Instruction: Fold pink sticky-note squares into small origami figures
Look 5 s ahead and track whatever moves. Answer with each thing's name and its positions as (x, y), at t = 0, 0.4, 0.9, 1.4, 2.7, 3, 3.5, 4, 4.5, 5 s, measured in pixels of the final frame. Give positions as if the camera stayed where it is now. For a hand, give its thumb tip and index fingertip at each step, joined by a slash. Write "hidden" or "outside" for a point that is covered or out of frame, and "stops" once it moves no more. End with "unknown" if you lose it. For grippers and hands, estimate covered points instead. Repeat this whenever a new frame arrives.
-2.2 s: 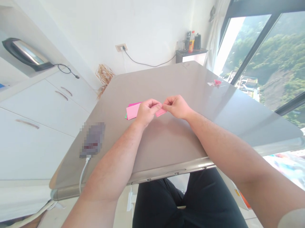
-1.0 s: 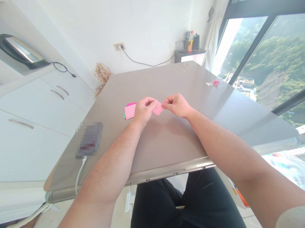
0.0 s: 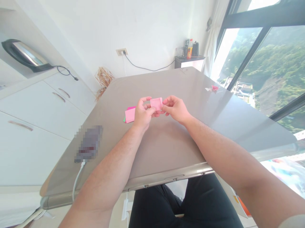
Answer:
left hand: (156, 109)/(151, 99) (156, 109)/(154, 104) (160, 109)/(158, 103) (157, 109)/(160, 102) (153, 107)/(157, 101) (153, 107)/(157, 101) (152, 108)/(155, 104) (155, 105)/(152, 103) (159, 104)/(157, 104) (157, 105)/(157, 106)
right hand: (161, 107)/(165, 105) (163, 107)/(165, 104) (162, 108)/(165, 105) (164, 107)/(162, 107) (165, 107)/(157, 104) (166, 106)/(158, 103) (165, 106)/(158, 104) (165, 108)/(159, 106) (161, 104)/(163, 107) (161, 106)/(163, 110)

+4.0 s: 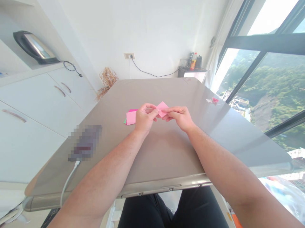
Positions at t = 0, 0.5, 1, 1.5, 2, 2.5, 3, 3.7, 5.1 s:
left hand: (159, 110)/(156, 108) (162, 110)/(160, 109) (161, 111)/(160, 112) (161, 111)/(160, 113) stops
right hand: (168, 114)/(162, 112) (164, 110)/(165, 114) (164, 112)/(165, 116) stops

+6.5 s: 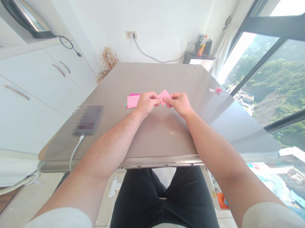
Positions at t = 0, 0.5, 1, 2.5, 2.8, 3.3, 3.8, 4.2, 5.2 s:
left hand: (162, 100)/(158, 101) (158, 95)/(159, 99) (157, 97)/(159, 93) (160, 95)/(159, 93) (160, 95)/(159, 94) (164, 98)/(161, 98) stops
right hand: (164, 99)/(167, 103) (165, 94)/(167, 96) (166, 99)/(166, 101) (165, 97)/(164, 96) (165, 97)/(165, 97) (162, 99)/(164, 99) stops

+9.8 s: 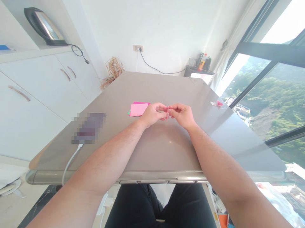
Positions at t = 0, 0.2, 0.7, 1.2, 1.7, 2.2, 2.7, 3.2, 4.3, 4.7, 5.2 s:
folded pink sticky note: (168, 113) (168, 113) (168, 112) (169, 110) (169, 109) (169, 107) (169, 106) (171, 107) (171, 105) (171, 105) (173, 103)
left hand: (170, 115)/(168, 112) (170, 116)/(168, 111) (170, 115)/(168, 110) (168, 113)/(168, 109) (166, 111)/(166, 110) (166, 108)/(166, 109) (166, 102)/(167, 103) (171, 107)/(171, 103) (168, 109)/(168, 106) (167, 107)/(167, 110) (169, 107)/(170, 109)
right hand: (168, 111)/(168, 110) (167, 112)/(168, 110) (170, 111)/(168, 110) (168, 111)/(171, 112) (170, 109)/(172, 110) (171, 107)/(174, 108) (172, 107)/(174, 106) (170, 107)/(173, 106) (171, 105)/(173, 110) (171, 104)/(174, 109) (173, 102)/(177, 107)

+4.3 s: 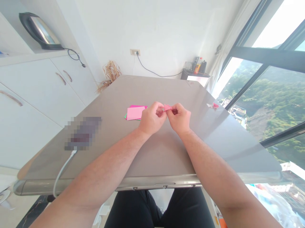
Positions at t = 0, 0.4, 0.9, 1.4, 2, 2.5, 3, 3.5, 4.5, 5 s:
folded pink sticky note: (167, 108) (167, 108) (169, 106) (169, 108) (160, 111) (159, 113) (159, 113) (159, 113) (164, 107) (165, 109)
left hand: (165, 112)/(164, 109) (163, 111)/(163, 113) (166, 111)/(166, 112) (170, 109)/(171, 106) (160, 108)/(166, 108) (161, 107)/(167, 108) (162, 109)/(168, 110) (161, 107)/(165, 111) (166, 110)/(163, 110) (166, 111)/(163, 112)
right hand: (167, 108)/(170, 113) (167, 108)/(170, 112) (170, 105)/(173, 110) (171, 107)/(170, 109) (165, 109)/(166, 110) (163, 111)/(165, 114) (163, 111)/(164, 114) (162, 112)/(164, 113) (168, 110)/(169, 115) (169, 111)/(170, 115)

